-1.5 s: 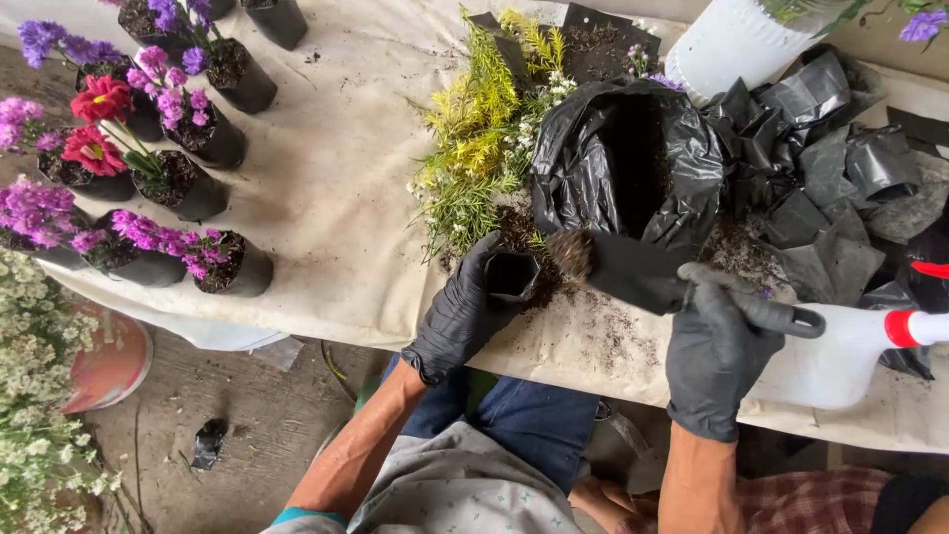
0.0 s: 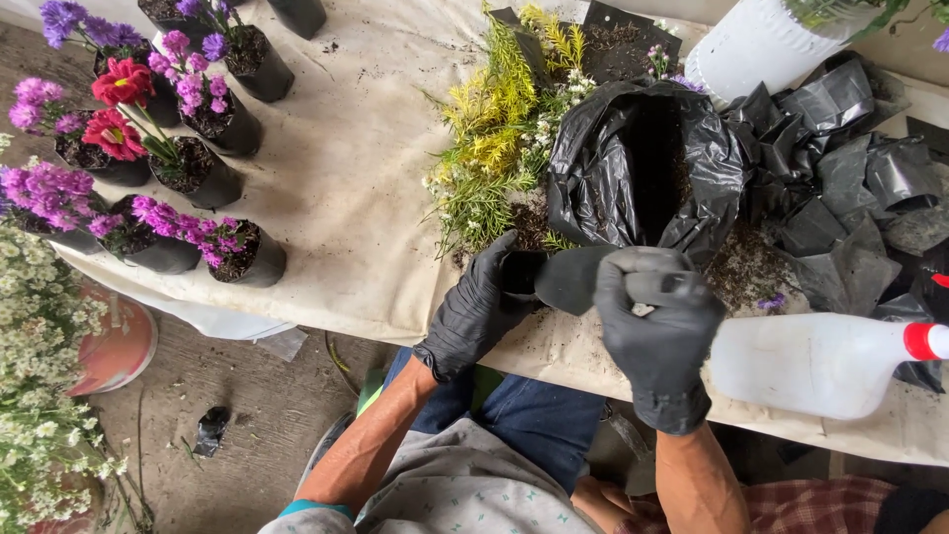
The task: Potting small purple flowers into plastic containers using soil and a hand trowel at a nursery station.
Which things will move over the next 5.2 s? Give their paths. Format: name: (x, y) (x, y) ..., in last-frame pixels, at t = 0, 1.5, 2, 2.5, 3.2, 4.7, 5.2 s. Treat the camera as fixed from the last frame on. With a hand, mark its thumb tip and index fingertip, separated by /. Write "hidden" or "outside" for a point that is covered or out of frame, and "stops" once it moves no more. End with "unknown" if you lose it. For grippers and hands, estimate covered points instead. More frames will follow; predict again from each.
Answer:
black hand trowel: (605, 282) (696, 184) (708, 206) (711, 191) (745, 215) (611, 294) (611, 286)
left hand: (536, 304)/(514, 228) (541, 303)/(534, 270) (536, 300)/(524, 263) (544, 303)/(528, 248) (540, 314)/(523, 237) (526, 306)/(517, 239) (537, 306)/(518, 231)
right hand: (613, 266)/(614, 286) (672, 186)/(677, 184) (690, 207)/(697, 196) (715, 180)/(725, 168) (756, 213)/(761, 212) (610, 267)/(623, 263) (615, 266)/(624, 265)

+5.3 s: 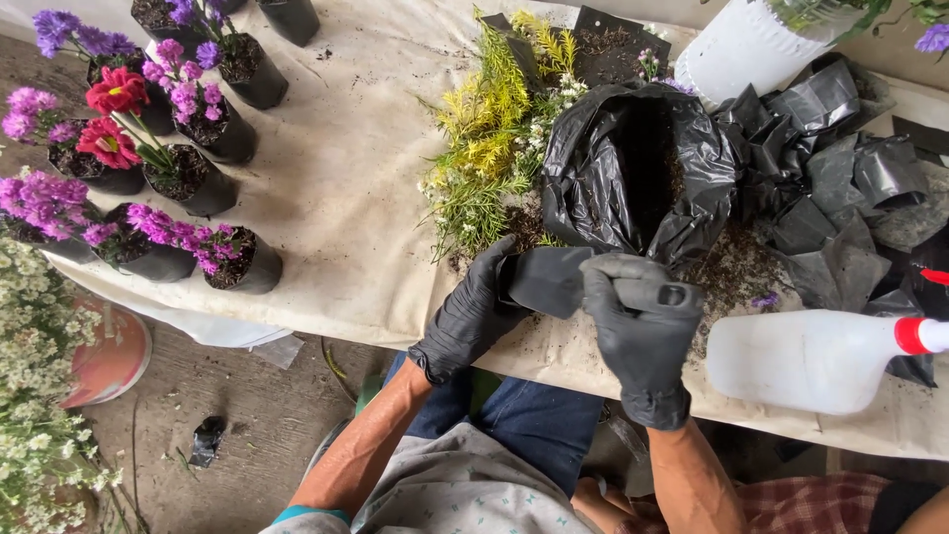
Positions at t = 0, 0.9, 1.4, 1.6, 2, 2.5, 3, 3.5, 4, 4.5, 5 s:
black hand trowel: (587, 285) (595, 293) (570, 302) (565, 302) (576, 296) (576, 287) (570, 289) (579, 292) (576, 289) (575, 290) (561, 290)
right hand: (581, 268)/(590, 264) (598, 283)/(602, 313) (560, 291)/(575, 312) (563, 291)/(580, 316) (580, 264)/(596, 287) (580, 270)/(585, 291) (564, 268)/(578, 287) (573, 265)/(584, 292) (573, 268)/(585, 294) (584, 262)/(596, 287) (561, 276)/(576, 295)

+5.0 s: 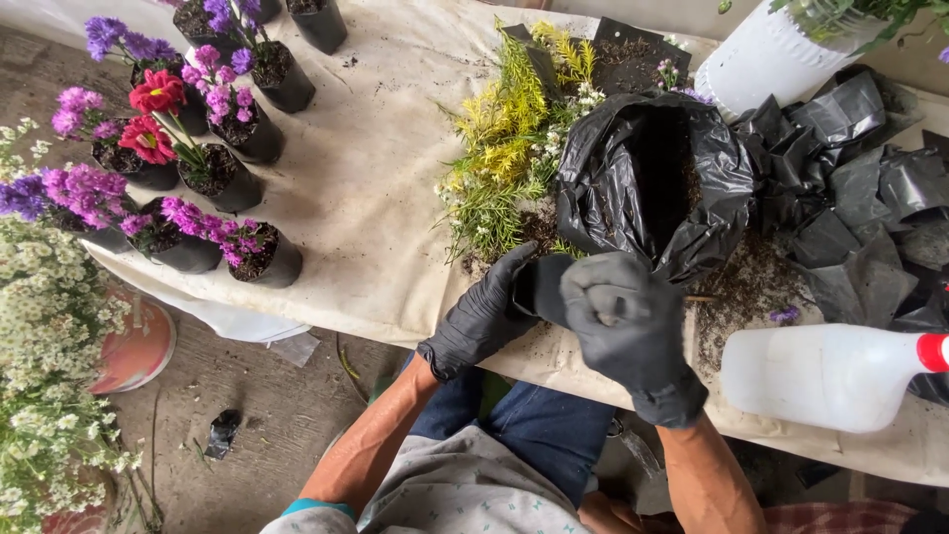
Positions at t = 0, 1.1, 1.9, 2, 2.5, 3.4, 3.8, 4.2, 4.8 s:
black hand trowel: (569, 292) (596, 304) (592, 289) (595, 287) (593, 283) (699, 309) (719, 331) (657, 307) (661, 313)
left hand: (541, 313)/(537, 241) (540, 312)/(525, 237) (526, 314)/(520, 235) (529, 313)/(520, 232) (532, 310)/(523, 232) (541, 288)/(534, 239) (540, 268)/(530, 263) (534, 262)/(526, 259) (562, 298)/(556, 259)
right hand: (570, 279)/(584, 298) (576, 284)/(586, 287) (571, 280)/(577, 288) (578, 279)/(584, 282) (580, 280)/(580, 286) (647, 282)/(671, 297) (643, 283)/(671, 306) (589, 264)/(610, 279) (629, 298)/(638, 307)

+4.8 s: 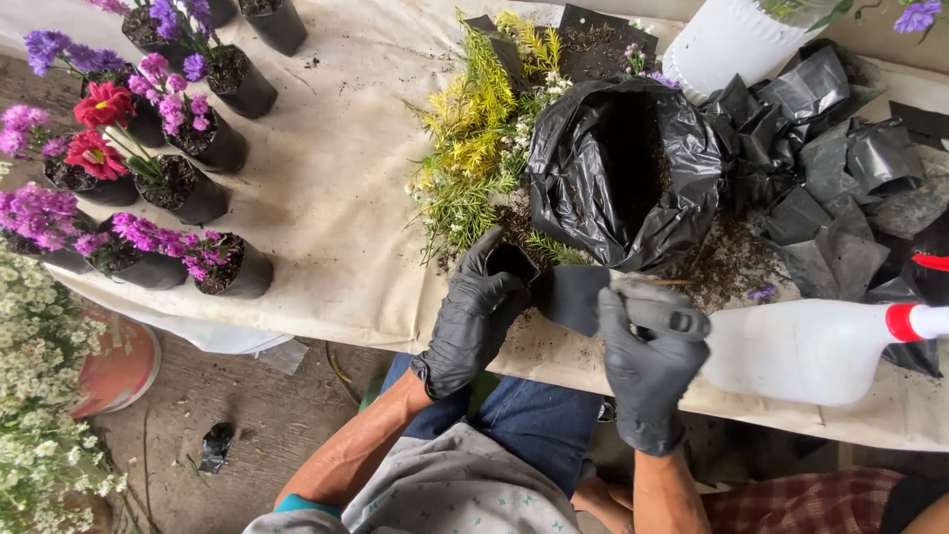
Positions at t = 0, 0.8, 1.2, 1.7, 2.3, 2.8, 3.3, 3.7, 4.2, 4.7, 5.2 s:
black hand trowel: (605, 306) (627, 332) (645, 335) (634, 314) (607, 331) (607, 331) (607, 331) (607, 331) (607, 331) (607, 331) (590, 310)
small black plastic planting pouch: (513, 271) (516, 280) (516, 286) (514, 285) (509, 281) (511, 283) (516, 278) (509, 277) (504, 276) (500, 279) (495, 277)
left hand: (538, 291)/(529, 252) (529, 285)/(527, 282) (508, 265)/(499, 238) (501, 274)/(484, 282) (500, 262)/(480, 264) (494, 284)/(481, 280) (512, 265)/(493, 281) (499, 270)/(481, 270) (490, 263)/(480, 279) (488, 262)/(475, 248) (504, 249)/(518, 247)
right hand: (604, 286)/(612, 295) (610, 311)/(627, 320) (638, 310)/(647, 315) (636, 303)/(645, 302) (553, 312)/(565, 320) (532, 280)/(533, 276) (539, 274)/(541, 272) (514, 275)/(521, 268) (521, 271)/(527, 264) (579, 301)/(587, 287) (635, 337)/(634, 303)

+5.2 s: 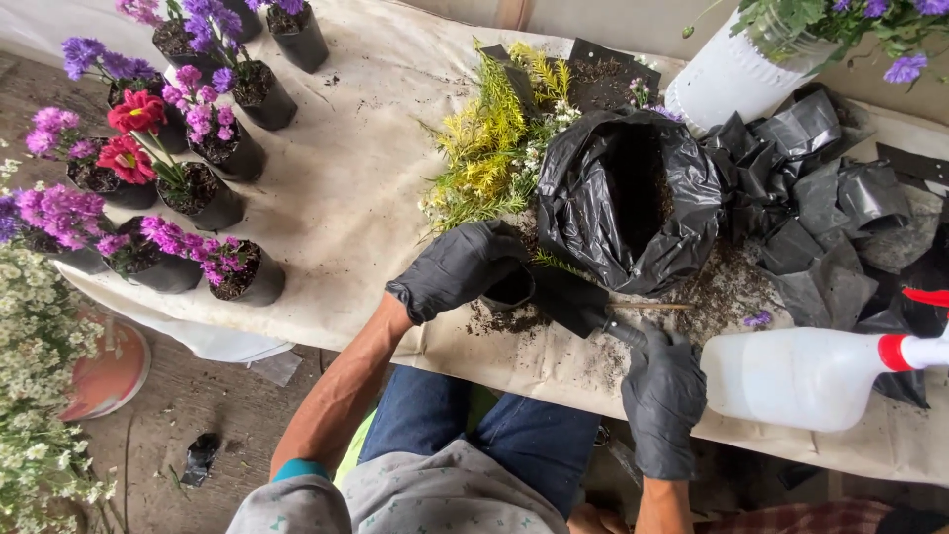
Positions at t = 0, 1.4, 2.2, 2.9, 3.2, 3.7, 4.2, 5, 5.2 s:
black hand trowel: (609, 322) (706, 197) (752, 205) (715, 283) (639, 320) (587, 324) (569, 319) (562, 304) (563, 293)
left hand: (519, 263)/(532, 261) (522, 315)/(513, 220) (522, 317)/(510, 227) (526, 311)/(506, 226) (521, 311)/(504, 228) (523, 316)/(506, 229) (522, 314)/(501, 227) (529, 319)/(506, 222) (533, 315)/(511, 220)
right hand: (639, 354)/(639, 321) (671, 221)/(681, 213) (697, 209)/(714, 210) (731, 299)/(729, 301) (673, 336)/(671, 344) (636, 318)/(627, 321) (630, 312)/(644, 306) (620, 305)/(631, 306) (613, 303)/(623, 308)

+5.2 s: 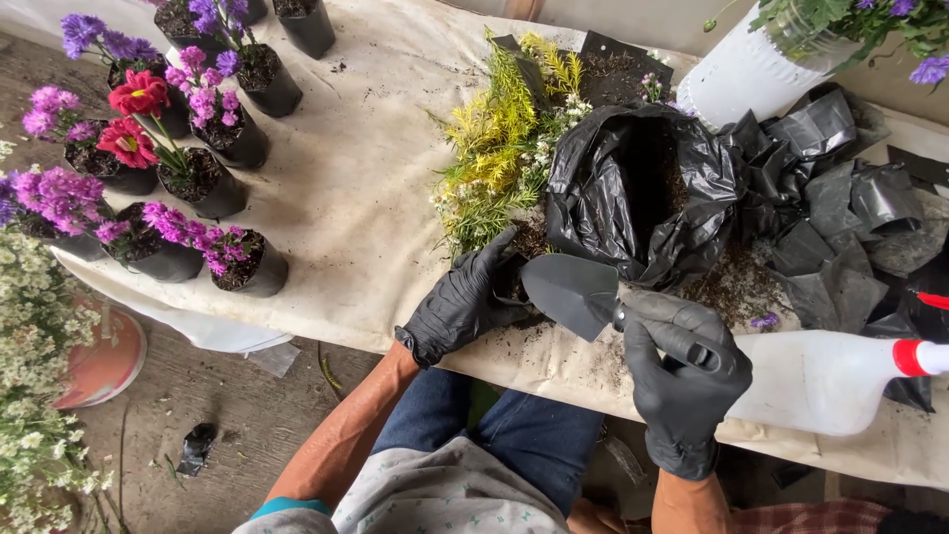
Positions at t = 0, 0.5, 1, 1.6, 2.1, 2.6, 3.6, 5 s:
black hand trowel: (618, 311) (567, 293) (579, 296) (555, 301) (559, 305) (566, 295) (572, 289) (609, 296)
right hand: (625, 306)/(635, 312) (545, 291)/(564, 298) (563, 282)/(573, 295) (541, 293)/(547, 298) (550, 306)/(551, 302) (558, 299)/(559, 295) (559, 277)/(579, 285) (599, 286)/(604, 295)

